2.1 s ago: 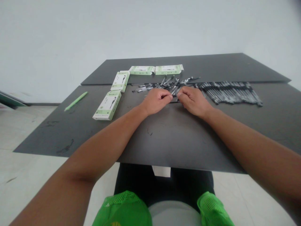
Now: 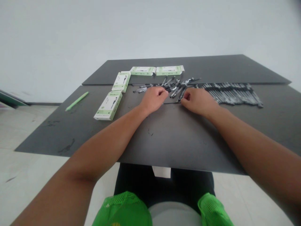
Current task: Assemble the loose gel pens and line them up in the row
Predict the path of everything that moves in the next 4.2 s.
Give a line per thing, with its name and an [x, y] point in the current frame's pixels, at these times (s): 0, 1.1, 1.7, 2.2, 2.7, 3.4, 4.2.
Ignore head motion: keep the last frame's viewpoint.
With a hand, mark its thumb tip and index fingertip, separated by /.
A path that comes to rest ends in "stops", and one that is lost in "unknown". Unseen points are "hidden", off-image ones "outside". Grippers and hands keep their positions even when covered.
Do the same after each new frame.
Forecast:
black and clear gel pen: hidden [184, 98] hidden hidden [183, 96] [189, 87] [185, 93]
right hand: [183, 100]/[184, 101] [184, 101]/[181, 98] [186, 100]/[182, 99] [187, 100]/[183, 97] [183, 99]/[179, 98] [184, 88]/[189, 86] [178, 96]/[181, 92]

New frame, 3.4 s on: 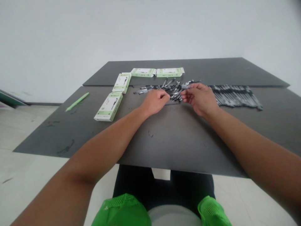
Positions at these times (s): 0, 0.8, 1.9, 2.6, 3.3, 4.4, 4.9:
black and clear gel pen: [189, 89] [185, 95] [176, 102] [176, 103] [182, 97] [178, 95] [176, 98]
thin pen ink refill: [173, 104] [171, 105] [166, 108] [169, 105] [172, 106] stops
right hand: [185, 90]/[189, 88] [178, 98]/[181, 94] [178, 104]/[170, 104] [177, 106]/[171, 106] [178, 99]/[177, 96] [181, 96]/[179, 95] [180, 97]/[176, 96]

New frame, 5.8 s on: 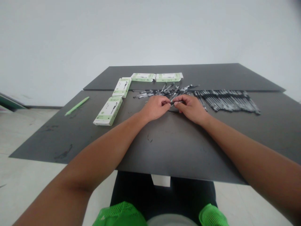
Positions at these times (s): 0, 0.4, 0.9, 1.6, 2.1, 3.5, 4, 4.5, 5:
right hand: [175, 104]/[173, 103] [174, 104]/[172, 103] [174, 104]/[172, 103] [174, 104]/[173, 101] [174, 104]/[173, 103] [174, 105]/[173, 105] [174, 105]/[173, 105] [175, 103]/[174, 100] [176, 101]/[176, 94]

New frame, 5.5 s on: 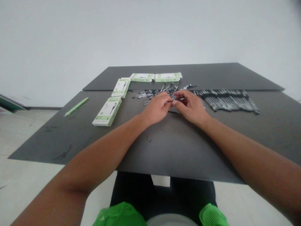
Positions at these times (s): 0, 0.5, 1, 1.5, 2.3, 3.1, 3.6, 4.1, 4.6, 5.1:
black and clear gel pen: [171, 101] [171, 101] [173, 100] [173, 100] [177, 97] [195, 86] [200, 93] [200, 95] [197, 96] [206, 93]
right hand: [173, 102]/[173, 96] [172, 103]/[172, 95] [176, 99]/[172, 99] [176, 99]/[175, 99] [175, 98]/[176, 96] [194, 79]/[191, 85] [199, 82]/[195, 89] [198, 85]/[194, 91] [196, 85]/[192, 92] [205, 83]/[202, 87]

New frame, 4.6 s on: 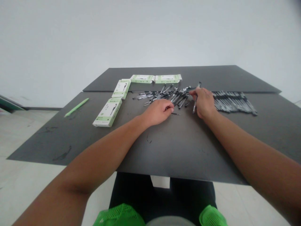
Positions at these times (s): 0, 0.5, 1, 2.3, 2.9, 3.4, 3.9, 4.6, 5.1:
black and clear gel pen: [197, 98] [205, 94] [199, 98] [195, 99] [195, 99] [196, 99] [196, 99] hidden hidden
right hand: [196, 87]/[191, 93] [204, 84]/[202, 88] [196, 88]/[194, 92] [197, 100]/[196, 100] [197, 100]/[195, 100] [198, 100]/[197, 101] [196, 100]/[197, 101] [177, 105]/[175, 100] [173, 106]/[169, 100]

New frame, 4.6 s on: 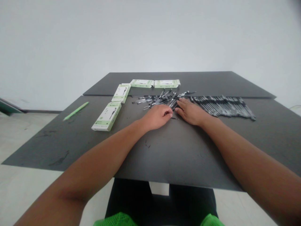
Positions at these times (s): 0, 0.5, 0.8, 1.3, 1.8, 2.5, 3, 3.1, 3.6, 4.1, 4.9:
right hand: [176, 109]/[174, 105] [172, 110]/[168, 104] [187, 104]/[185, 105] [196, 104]/[193, 106] [191, 101]/[189, 97] [173, 100]/[177, 98] [171, 106]/[172, 108] [171, 106]/[172, 109] [184, 93]/[182, 90] [189, 88]/[187, 88] [183, 90]/[183, 90]

